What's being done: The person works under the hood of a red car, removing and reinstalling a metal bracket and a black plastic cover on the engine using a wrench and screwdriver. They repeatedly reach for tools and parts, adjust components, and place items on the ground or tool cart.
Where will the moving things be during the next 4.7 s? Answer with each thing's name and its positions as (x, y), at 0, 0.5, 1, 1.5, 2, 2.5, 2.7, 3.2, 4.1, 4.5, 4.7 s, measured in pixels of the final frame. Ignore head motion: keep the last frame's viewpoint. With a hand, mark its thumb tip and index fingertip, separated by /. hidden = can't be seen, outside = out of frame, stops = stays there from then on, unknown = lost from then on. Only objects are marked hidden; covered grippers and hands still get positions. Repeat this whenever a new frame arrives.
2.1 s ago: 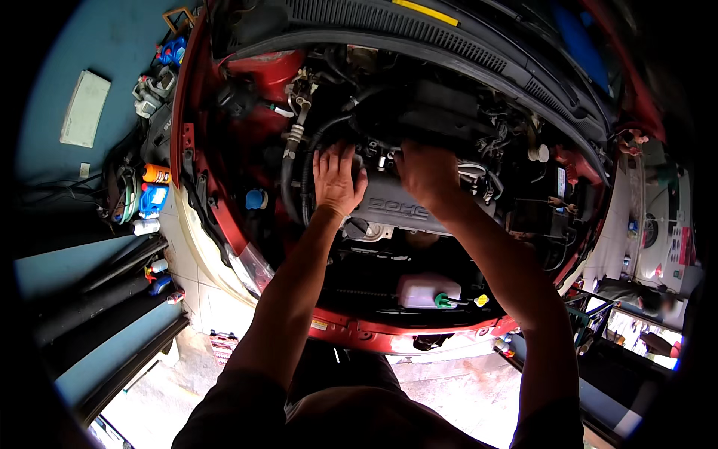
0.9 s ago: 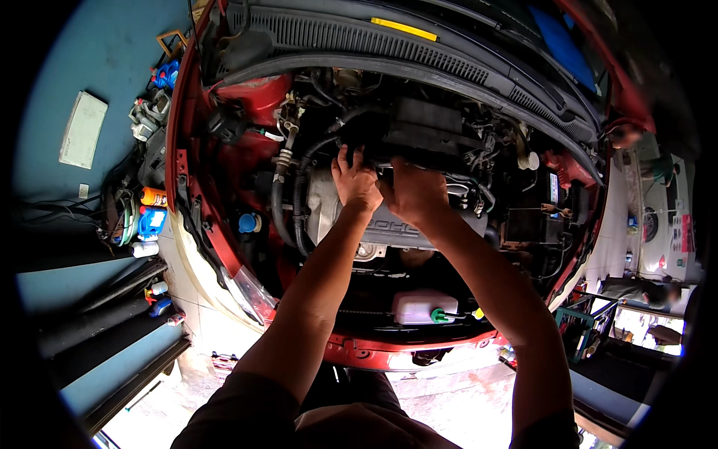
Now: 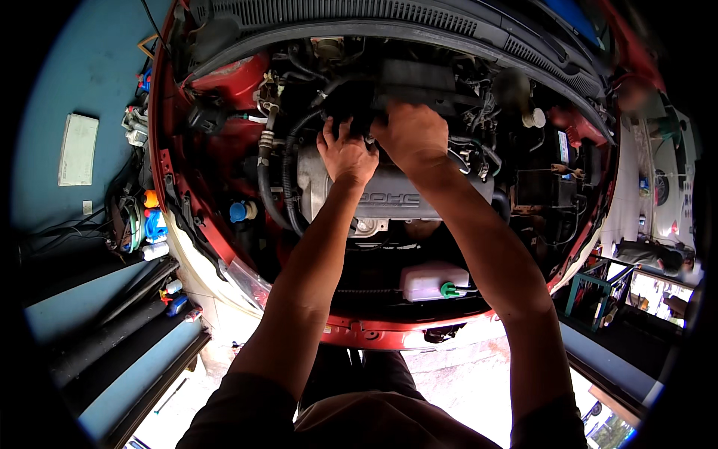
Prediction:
ratchet wrench with socket extension: (374, 132) (505, 241) (508, 303) (509, 244) (504, 200) (496, 200) (479, 186) (481, 179) (452, 206) (458, 199) (470, 190)
small metal bolt: hidden (366, 152) outside hidden hidden hidden hidden hidden hidden hidden hidden
left hand: (375, 141)/(362, 132) (368, 149)/(361, 144) outside (416, 98)/(415, 85) (437, 159)/(447, 128) (440, 147)/(443, 127) (441, 150)/(448, 141) (430, 161)/(437, 151) (431, 159)/(443, 152) (465, 208)/(470, 192) (482, 223)/(485, 206)
right hand: (383, 120)/(395, 124) (532, 248)/(526, 256) (530, 308)/(516, 317) (518, 256)/(517, 247) (506, 209)/(511, 202) (495, 209)/(501, 199) (476, 194)/(484, 185) (475, 173)/(478, 173) (459, 157)/(467, 164) (463, 168)/(462, 164) (465, 173)/(462, 171)

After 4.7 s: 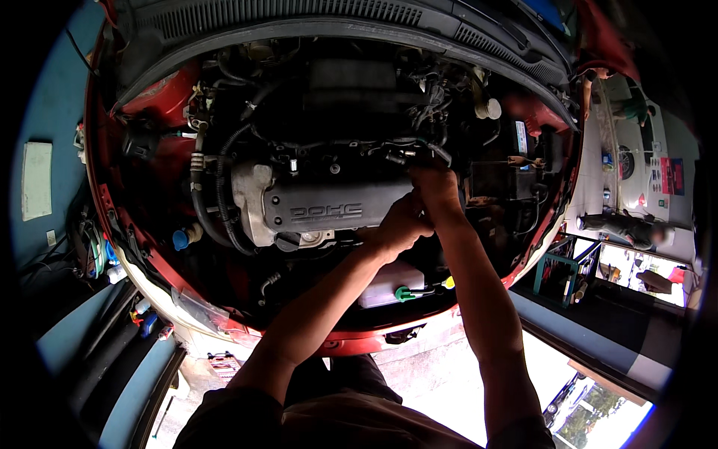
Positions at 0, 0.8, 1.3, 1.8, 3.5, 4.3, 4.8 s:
ratchet wrench with socket extension: (420, 193) (431, 228) (421, 163) (470, 199) (474, 203) (478, 184) (473, 215)
left hand: (433, 230)/(436, 211) (446, 232)/(442, 217) (396, 160)/(399, 149) (395, 157)/(394, 146) (401, 160)/(396, 147) stops
right hand: (414, 172)/(411, 170) (410, 162)/(422, 166) (426, 158)/(439, 159) (415, 164)/(426, 160) (414, 171)/(425, 164) (408, 167)/(422, 161) (418, 174)/(430, 164)

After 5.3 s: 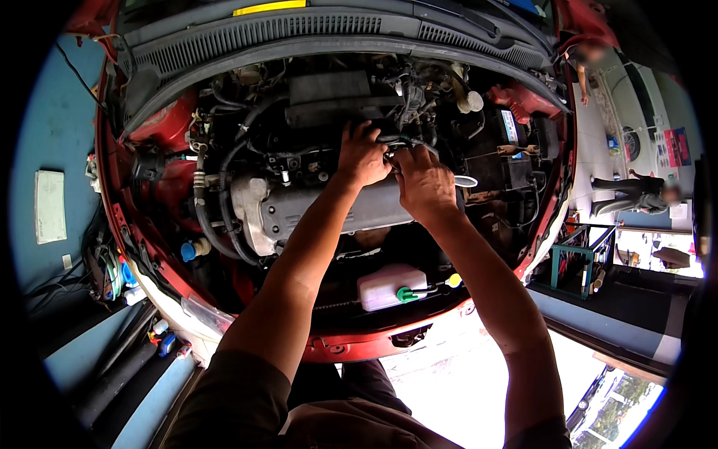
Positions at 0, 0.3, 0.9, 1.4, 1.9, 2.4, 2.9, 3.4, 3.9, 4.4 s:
ratchet wrench with socket extension: (460, 181) (463, 182) (466, 186) (460, 189) (464, 189) (459, 182) (465, 198) (469, 185) (462, 206) (408, 157)
right hand: (395, 171)/(406, 159) (392, 170)/(405, 157) (397, 172)/(409, 158) (397, 174)/(407, 160) (398, 170)/(407, 162) (397, 176)/(404, 163) (404, 173)/(410, 158) (402, 162)/(417, 149) (401, 165)/(412, 159) (405, 159)/(415, 160)

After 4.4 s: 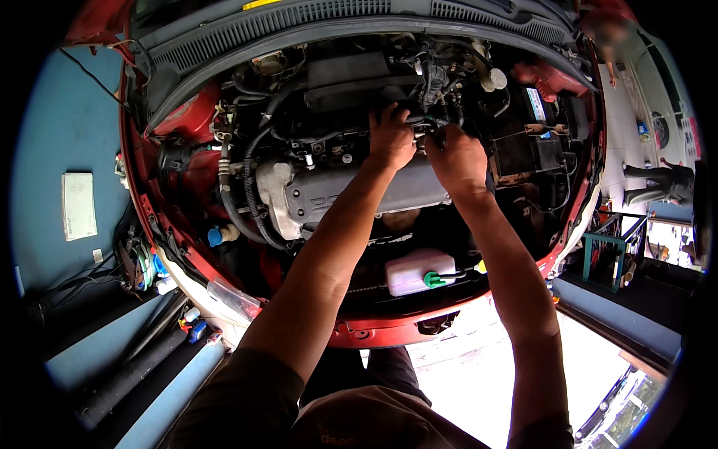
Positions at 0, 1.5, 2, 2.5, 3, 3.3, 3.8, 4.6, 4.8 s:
ratchet wrench with socket extension: (432, 137) (440, 164) (470, 191) (460, 234) (455, 243) (460, 241) (514, 164) (247, 3) (235, 6)
small metal bolt: hidden hidden hidden (408, 136) (426, 123) (409, 122) hidden hidden hidden
left hand: (408, 141)/(406, 135) (407, 149)/(406, 136) (403, 149)/(401, 137) (400, 147)/(397, 137) (421, 119)/(418, 120) (400, 119)/(394, 114) (210, 53)/(202, 49) (219, 57)/(216, 65) (219, 51)/(218, 61)
right hand: (428, 139)/(440, 139) (439, 162)/(443, 165) (486, 194)/(479, 202) (480, 239)/(474, 248) (469, 243)/(462, 245) (477, 246)/(468, 249) (516, 200)/(488, 158) (262, 11)/outside (250, 4)/outside

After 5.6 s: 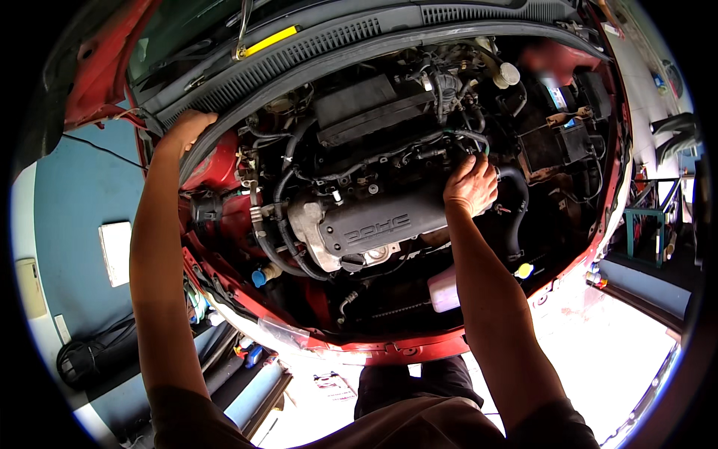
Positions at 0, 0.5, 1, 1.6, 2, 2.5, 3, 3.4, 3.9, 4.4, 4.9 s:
metal fuel rail with injectors: (387, 166) (387, 166) (387, 166) (387, 166) (387, 166) (387, 166) (384, 160) (393, 152) (391, 153) stops
left hand: (215, 115)/(211, 127) (211, 111)/(206, 112) (179, 92)/(173, 83) (330, 176)/(331, 159) (323, 159)/(319, 148) (329, 153)/(303, 144) (319, 158)/(302, 155) (333, 160)/(331, 159) (331, 175)/(323, 159) stops
right hand: (470, 156)/(486, 154) (473, 157)/(489, 156) (472, 156)/(490, 156) (466, 152)/(489, 154) (464, 151)/(488, 152) (461, 161)/(489, 154) (478, 160)/(483, 154) (477, 142)/(475, 143) (464, 125)/(466, 131) (448, 131)/(462, 130) (451, 131)/(462, 130)

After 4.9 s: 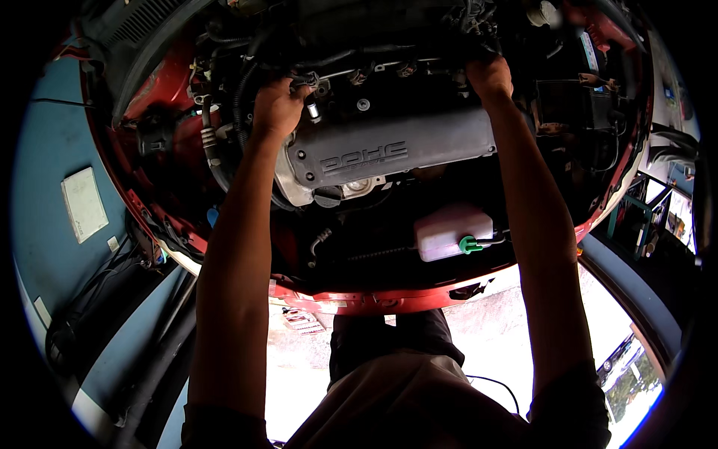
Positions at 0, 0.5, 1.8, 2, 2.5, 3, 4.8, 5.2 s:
metal fuel rail with injectors: (385, 66) (389, 67) (391, 66) (389, 60) (352, 64) (399, 61) (409, 64) (411, 58)
left hand: (312, 85)/(303, 71) (313, 88)/(302, 78) (308, 92)/(295, 75) (310, 81)/(293, 70) (306, 68)/(298, 51) (323, 81)/(310, 66) (336, 88)/(310, 78) (329, 78)/(310, 62)
right hand: (465, 55)/(476, 57) (476, 48)/(485, 52) (477, 73)/(483, 60) (473, 67)/(483, 57) (473, 69)/(480, 52) (477, 64)/(483, 56) (474, 53)/(484, 44) (473, 49)/(476, 44)

